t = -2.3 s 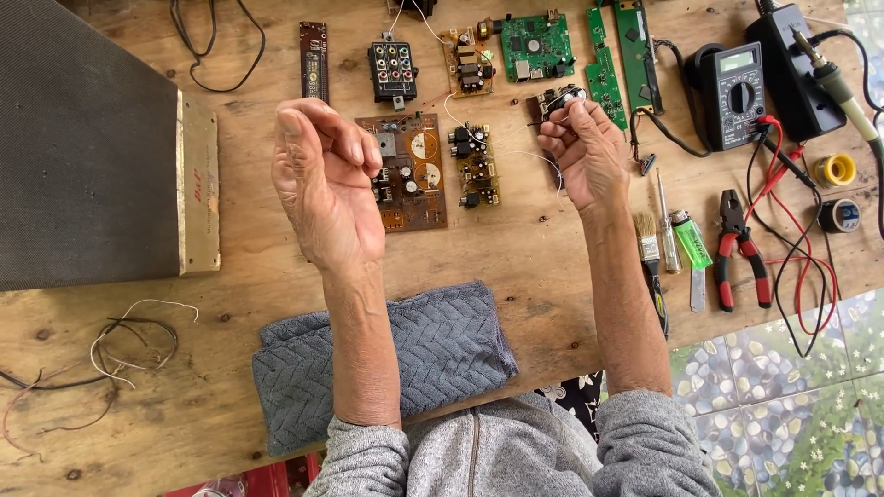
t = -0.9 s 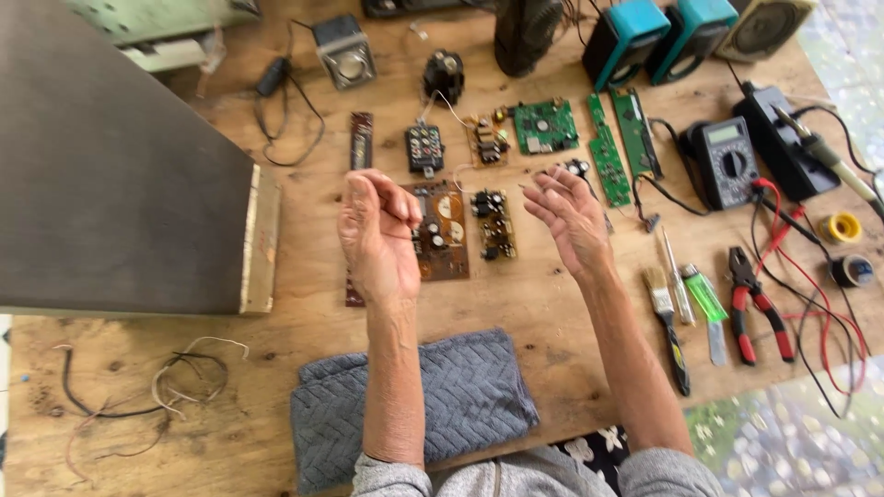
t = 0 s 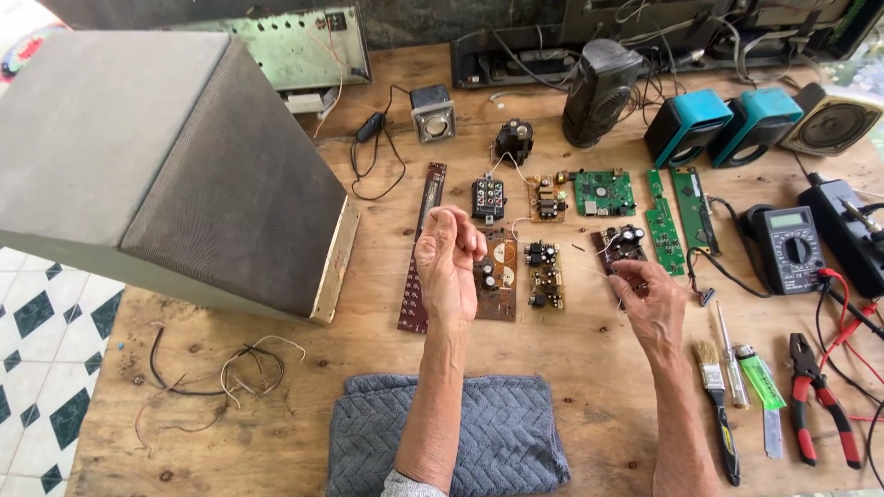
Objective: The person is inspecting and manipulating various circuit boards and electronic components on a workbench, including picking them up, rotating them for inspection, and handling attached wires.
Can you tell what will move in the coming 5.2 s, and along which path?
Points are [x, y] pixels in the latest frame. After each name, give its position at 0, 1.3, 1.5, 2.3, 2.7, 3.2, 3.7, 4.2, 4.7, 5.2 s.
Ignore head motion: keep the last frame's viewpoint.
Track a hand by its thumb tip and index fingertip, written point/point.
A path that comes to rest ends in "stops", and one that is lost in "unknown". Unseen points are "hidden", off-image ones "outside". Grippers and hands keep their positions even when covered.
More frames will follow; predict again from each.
left hand: [442, 213]/[461, 219] [457, 214]/[475, 220] [465, 215]/[481, 221] [529, 231]/[535, 233] [580, 277]/[580, 246] [578, 286]/[573, 285] [580, 279]/[575, 280] [565, 264]/[571, 263] [555, 291]/[558, 284] [551, 298]/[552, 292]
right hand: [609, 278]/[618, 268] [608, 288]/[613, 282] [606, 285]/[610, 280] [596, 284]/[595, 271] [593, 279]/[595, 272] [595, 281]/[595, 274] [586, 288]/[589, 273] [594, 281]/[593, 277] [619, 266]/[618, 267] [614, 268]/[613, 266]

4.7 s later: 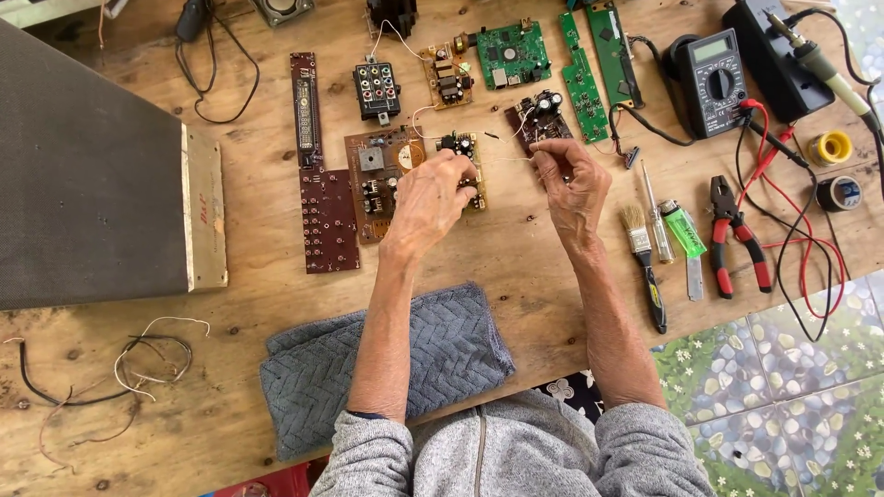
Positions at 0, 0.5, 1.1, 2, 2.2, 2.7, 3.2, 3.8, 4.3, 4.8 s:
short thin white wire: [519, 159] [517, 154] [515, 155] [514, 165] [504, 175] [503, 171] [514, 186] [516, 184] [516, 179] [517, 175]
left hand: [472, 192]/[474, 183] [469, 200]/[470, 192] [433, 145]/[443, 136] [473, 155]/[474, 149] [472, 147]/[475, 139] [499, 176]/[502, 182] [524, 193]/[514, 201] [522, 190]/[510, 200] [522, 187]/[516, 191] [520, 184]/[519, 183]
right hand: [535, 147]/[534, 148] [530, 151]/[529, 149] [524, 154]/[525, 151] [521, 160]/[522, 160] [497, 176]/[501, 168] [502, 176]/[511, 164] [507, 184]/[517, 163] [513, 185]/[526, 163] [512, 179]/[528, 154] [512, 174]/[525, 160]

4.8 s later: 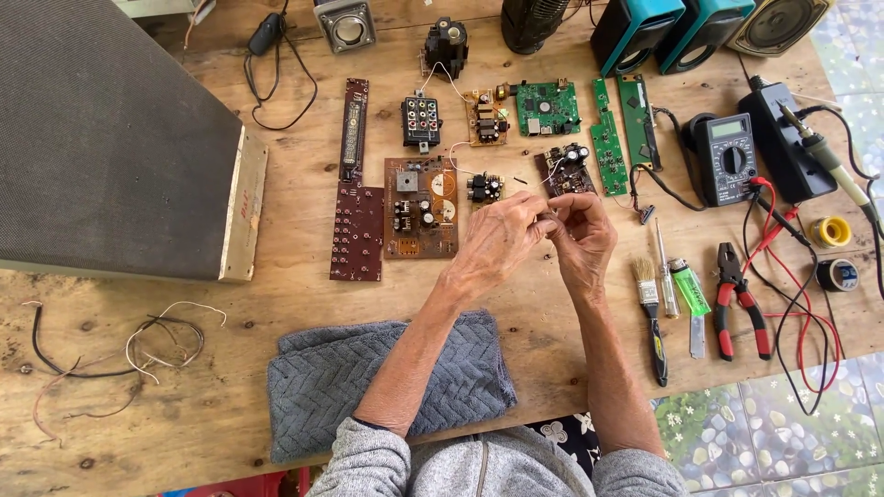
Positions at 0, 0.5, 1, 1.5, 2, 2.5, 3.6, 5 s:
left hand: [549, 222]/[548, 221] [508, 181]/[505, 180] [502, 178]/[501, 181] [500, 178]/[499, 179] [517, 196]/[521, 195] [543, 221]/[547, 212] [536, 217]/[537, 217] [546, 220]/[543, 222]
right hand: [540, 213]/[554, 202] [573, 197]/[577, 191] [551, 207]/[560, 200] [540, 216]/[550, 203] [542, 211]/[546, 202] [545, 210]/[552, 196] [533, 226]/[544, 210] [553, 208]/[561, 208]

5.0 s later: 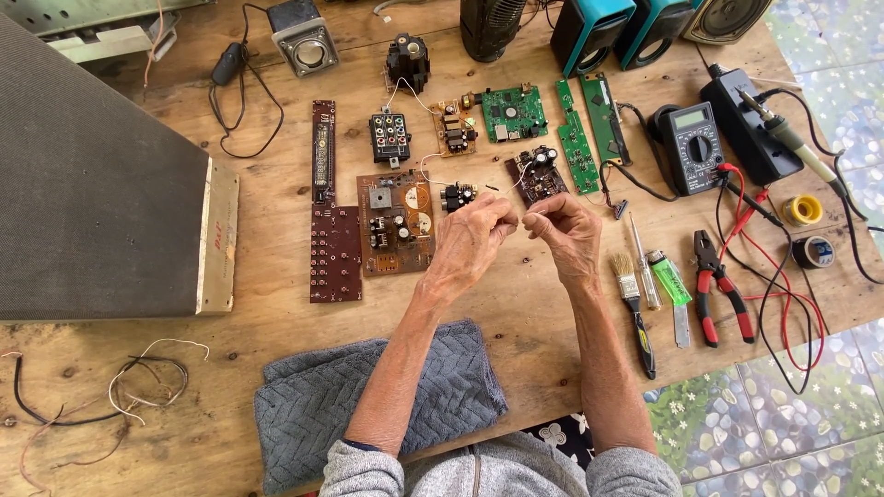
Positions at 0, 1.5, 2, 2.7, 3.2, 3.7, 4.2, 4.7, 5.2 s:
short thin white wire: [521, 221] [516, 214] [523, 220] [526, 220] [523, 219] [515, 213] [518, 235] [518, 243] [520, 247]
left hand: [517, 226]/[514, 228] [503, 218]/[503, 220] [513, 224]/[512, 224] [514, 223]/[516, 221] [511, 220]/[511, 220] [504, 214]/[503, 214] [509, 234]/[508, 232] [509, 242]/[507, 242] [510, 245]/[509, 245]
right hand: [523, 214]/[532, 212] [536, 238]/[567, 203] [536, 227]/[559, 200] [606, 188]/[606, 184] [609, 196]/[611, 194] [581, 194]/[582, 192] [573, 194]/[574, 193] [570, 200]/[572, 196] [569, 205]/[570, 200]

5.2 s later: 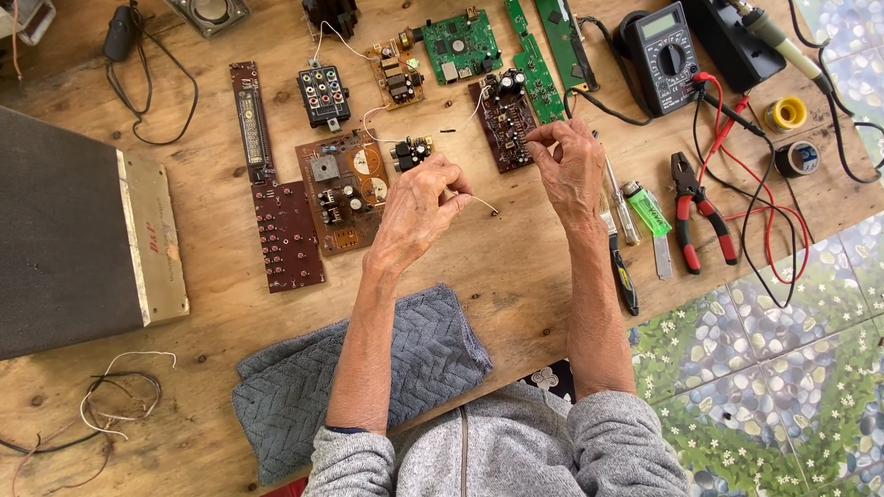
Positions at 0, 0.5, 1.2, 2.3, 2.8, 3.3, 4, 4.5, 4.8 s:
left hand: [469, 200]/[467, 200] [467, 195]/[467, 195] [470, 203]/[469, 204] [470, 201]/[470, 201] [471, 198]/[471, 197] [469, 182]/[471, 180] [472, 190]/[475, 188] stops
right hand: [532, 144]/[531, 139] [528, 150]/[528, 145] [515, 161]/[523, 146] [514, 164]/[513, 153] [512, 165]/[502, 157] stops

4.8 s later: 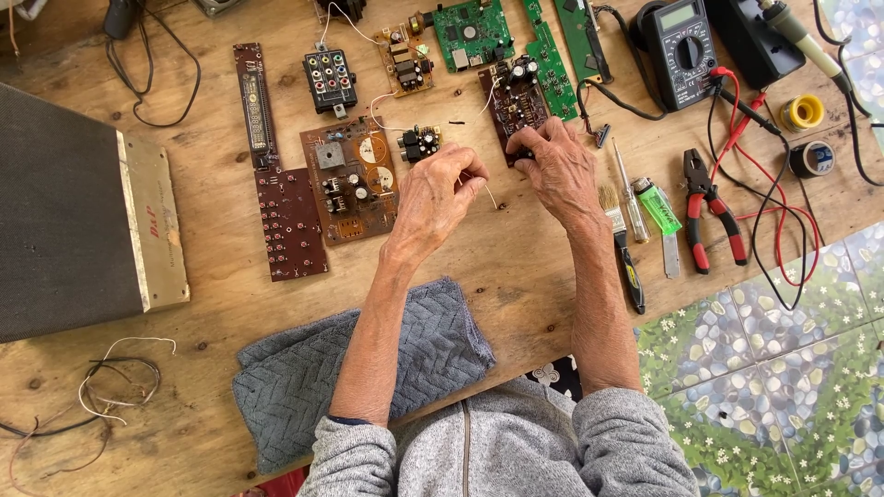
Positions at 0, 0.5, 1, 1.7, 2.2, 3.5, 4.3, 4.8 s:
short thin white wire: [489, 192] [489, 194] [490, 193] [489, 193] [485, 169] [500, 165] [503, 161] [488, 151]
left hand: [483, 183]/[485, 181] [483, 184]/[486, 182] [486, 182]/[488, 180] [481, 178]/[487, 177] [478, 164]/[479, 165] [497, 167]/[499, 169] [492, 164]/[493, 162] [474, 154]/[477, 154]
right hand: [517, 162]/[512, 151] [518, 165]/[515, 147] [515, 164]/[518, 158] [517, 156]/[519, 149] [484, 193]/[495, 168] [501, 162]/[509, 155] [522, 159]/[535, 134] [518, 156]/[535, 139]

